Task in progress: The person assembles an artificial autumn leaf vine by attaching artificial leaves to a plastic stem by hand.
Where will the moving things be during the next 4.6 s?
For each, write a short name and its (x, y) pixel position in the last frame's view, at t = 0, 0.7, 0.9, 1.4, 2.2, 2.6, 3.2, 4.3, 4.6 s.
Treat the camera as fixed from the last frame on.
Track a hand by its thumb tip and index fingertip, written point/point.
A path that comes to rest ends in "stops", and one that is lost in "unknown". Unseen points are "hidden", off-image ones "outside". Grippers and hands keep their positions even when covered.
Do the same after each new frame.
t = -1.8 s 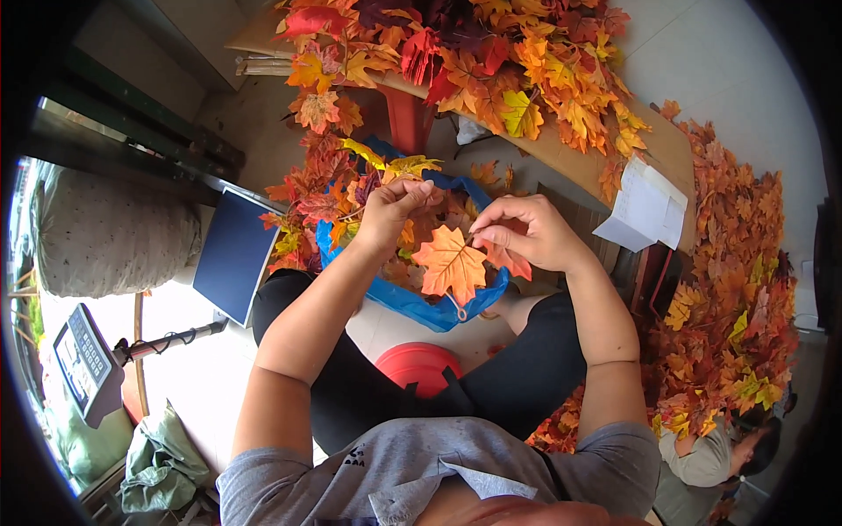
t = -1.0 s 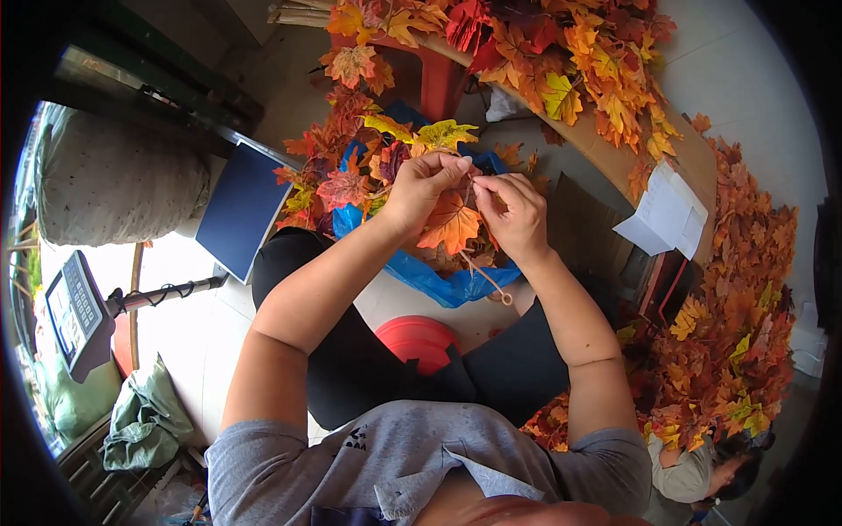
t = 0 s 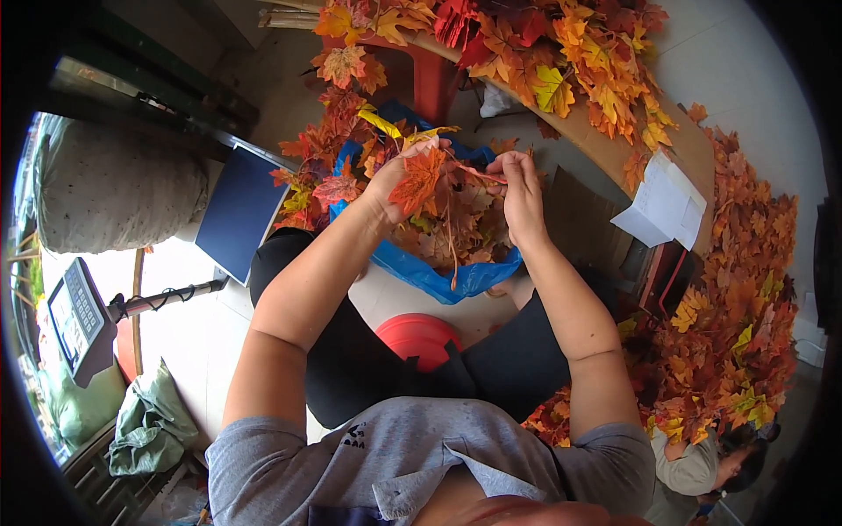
autumn leaf garland: (345, 153) (347, 149) (346, 151) (331, 136) (328, 152) (348, 149) (349, 150) (355, 147) (347, 149)
orange and red leaf sprig: (445, 178) (441, 143) (431, 142) (326, 95) (425, 135) (440, 154) (436, 171) (400, 152) (395, 144)
pale peach leaf sprig: hidden hidden hidden hidden (451, 228) (451, 212) (452, 217) (447, 133) (449, 138)
left hand: (430, 141)/(441, 144) (442, 147)/(454, 145) (438, 141)/(441, 145) (341, 90)/(353, 98) (426, 138)/(427, 143) (457, 157)/(460, 160) (455, 180)/(455, 169) (452, 158)/(459, 158) (441, 150)/(450, 160)
right hand: (507, 156)/(499, 156) (477, 179)/(461, 180) (476, 174)/(458, 181) (471, 198)/(475, 196) (476, 193)/(470, 183) (478, 185)/(474, 175) (470, 190)/(470, 180) (464, 194)/(471, 197) (462, 196)/(466, 198)

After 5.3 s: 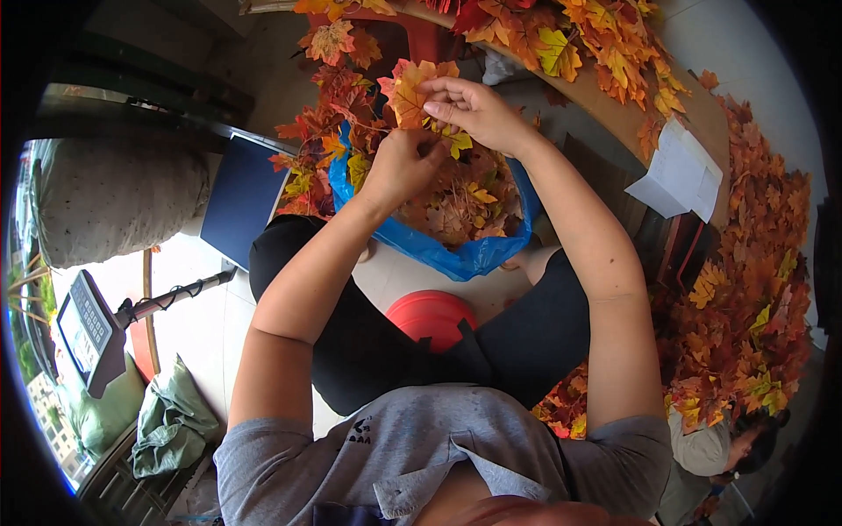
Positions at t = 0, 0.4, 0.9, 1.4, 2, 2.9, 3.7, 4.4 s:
autumn leaf garland: (349, 131) (336, 118) (334, 115) (336, 101) (340, 98) (323, 111) (328, 120) (329, 124)
pale peach leaf sprig: (414, 99) (324, 69) (276, 89) (256, 71) (278, 75) (336, 60) (406, 74) (408, 75)
orange-red maple leaf sprig: hidden hidden hidden hidden hidden outside (440, 184) (443, 181)
left hand: (445, 143)/(437, 150) (340, 98)/(362, 104) (305, 97)/(319, 95) (277, 87)/(291, 84) (302, 89)/(316, 86) (358, 83)/(378, 82) (417, 103)/(443, 102) (421, 107)/(444, 108)
right hand: (428, 103)/(418, 89) (436, 96)/(424, 106) (503, 183)/(504, 168) (434, 185)/(433, 182) (636, 41)/(635, 39) outside (456, 138)/(458, 133) (455, 135)/(457, 130)

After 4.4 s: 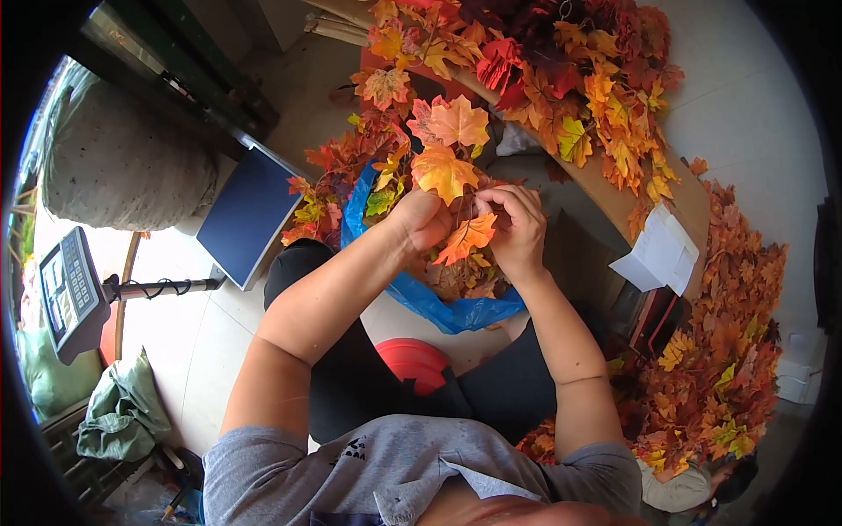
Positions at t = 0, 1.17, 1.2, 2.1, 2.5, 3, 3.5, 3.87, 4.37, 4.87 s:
autumn leaf garland: (371, 164) (371, 150) (368, 148) outside (399, 23) outside outside outside outside (381, 126)
pale peach leaf sprig: (451, 138) (383, 113) (374, 110) hidden hidden hidden hidden hidden hidden hidden
orange-red maple leaf sprig: (467, 238) (448, 132) (446, 123) hidden hidden hidden hidden hidden hidden hidden
left hand: (456, 169)/(475, 174) (401, 130)/(428, 123) (395, 125)/(424, 117) (449, 207)/(463, 199) (454, 210)/(462, 198) (465, 223)/(473, 216) (462, 250)/(466, 244) (460, 246)/(465, 238) (458, 246)/(460, 239) (440, 233)/(436, 219)
right hand: (484, 200)/(488, 197) (451, 206)/(450, 188) (453, 187)/(449, 173) unknown

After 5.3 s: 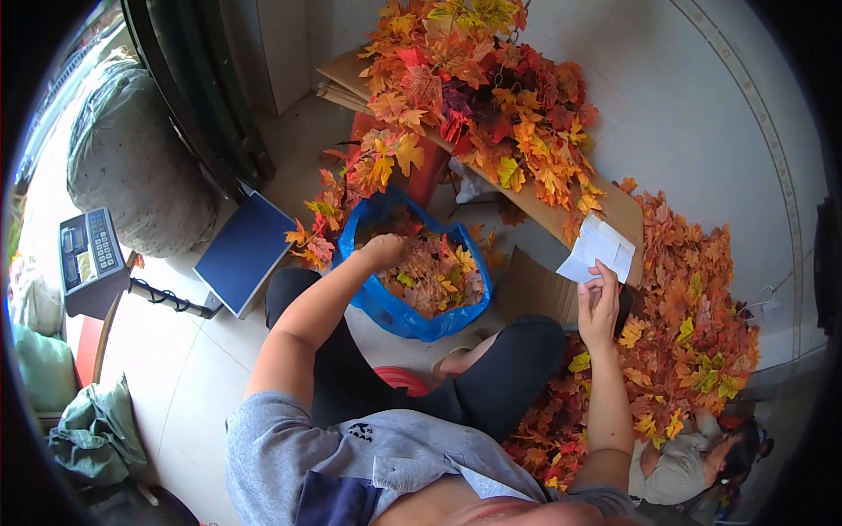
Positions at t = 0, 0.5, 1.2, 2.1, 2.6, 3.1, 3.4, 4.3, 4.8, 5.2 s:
bundle of bare brown stems: hidden (433, 276) (448, 240) (558, 256) (554, 273) (545, 295) (532, 298) hidden hidden hidden
long bare brown vine stem: hidden hidden hidden (413, 241) (278, 241) (429, 236) (470, 209) (471, 254) (519, 300) (484, 290)
small brown twig piece: hidden hidden hidden hidden hidden hidden hidden (443, 231) (201, 226) (243, 366)
left hand: (408, 257)/(409, 248) (382, 295)/(384, 286) (415, 275)/(417, 268) (379, 208)/(385, 223) (241, 241)/(265, 235) (410, 238)/(415, 219) (453, 248)/(451, 209) (434, 232)/(431, 238) (198, 240)/(204, 245) (242, 315)/(239, 301)
right hand: (586, 284)/(599, 262) (447, 305)/(448, 297) (488, 229)/(481, 238) (639, 263)/(634, 271) (627, 268)/(620, 275) (567, 275)/(564, 283) (535, 283)/(540, 279) (517, 258)/(520, 276) (564, 267)/(567, 284) (574, 251)/(575, 275)

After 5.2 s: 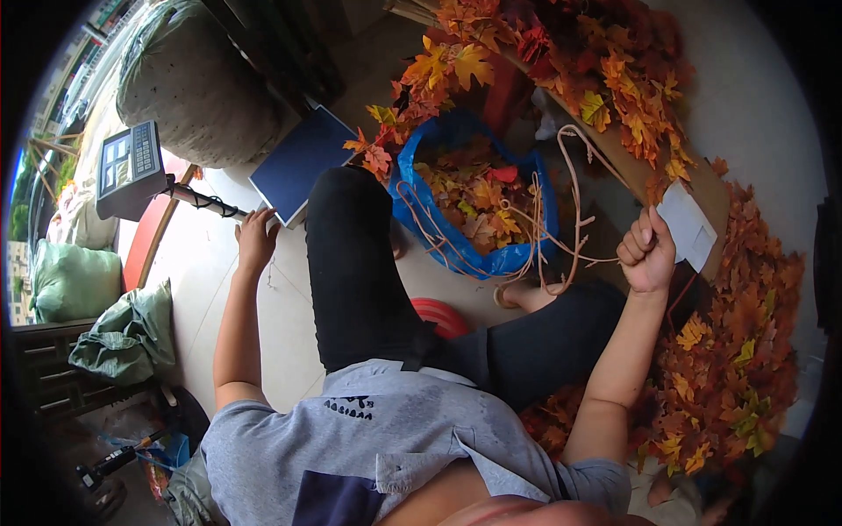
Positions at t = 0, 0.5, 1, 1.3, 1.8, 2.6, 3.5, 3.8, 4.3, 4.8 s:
long bare brown vine stem: (542, 230) (569, 235) (597, 285) (594, 254) (573, 222) (506, 217) (536, 262) (509, 304) (517, 267) (526, 256)
small brown twig piece: (271, 274) (268, 293) stops
left hand: (279, 222)/(278, 208) (528, 282)/(520, 234) (507, 290)/(492, 294) (394, 208)/(389, 229) (425, 200)/(423, 223) (454, 222)/(477, 226) (259, 179)/(253, 175) (235, 210)/(233, 208) (206, 222)/(203, 219) (214, 183)/(211, 182)
right hand: (655, 209)/(651, 239) (669, 204)/(659, 229) (713, 253)/(703, 269) (767, 322)/(753, 326) (730, 312)/(734, 304) (531, 236)/(527, 229) (691, 314)/(682, 317) (706, 310)/(697, 315) (729, 285)/(719, 289) (753, 306)/(744, 310)

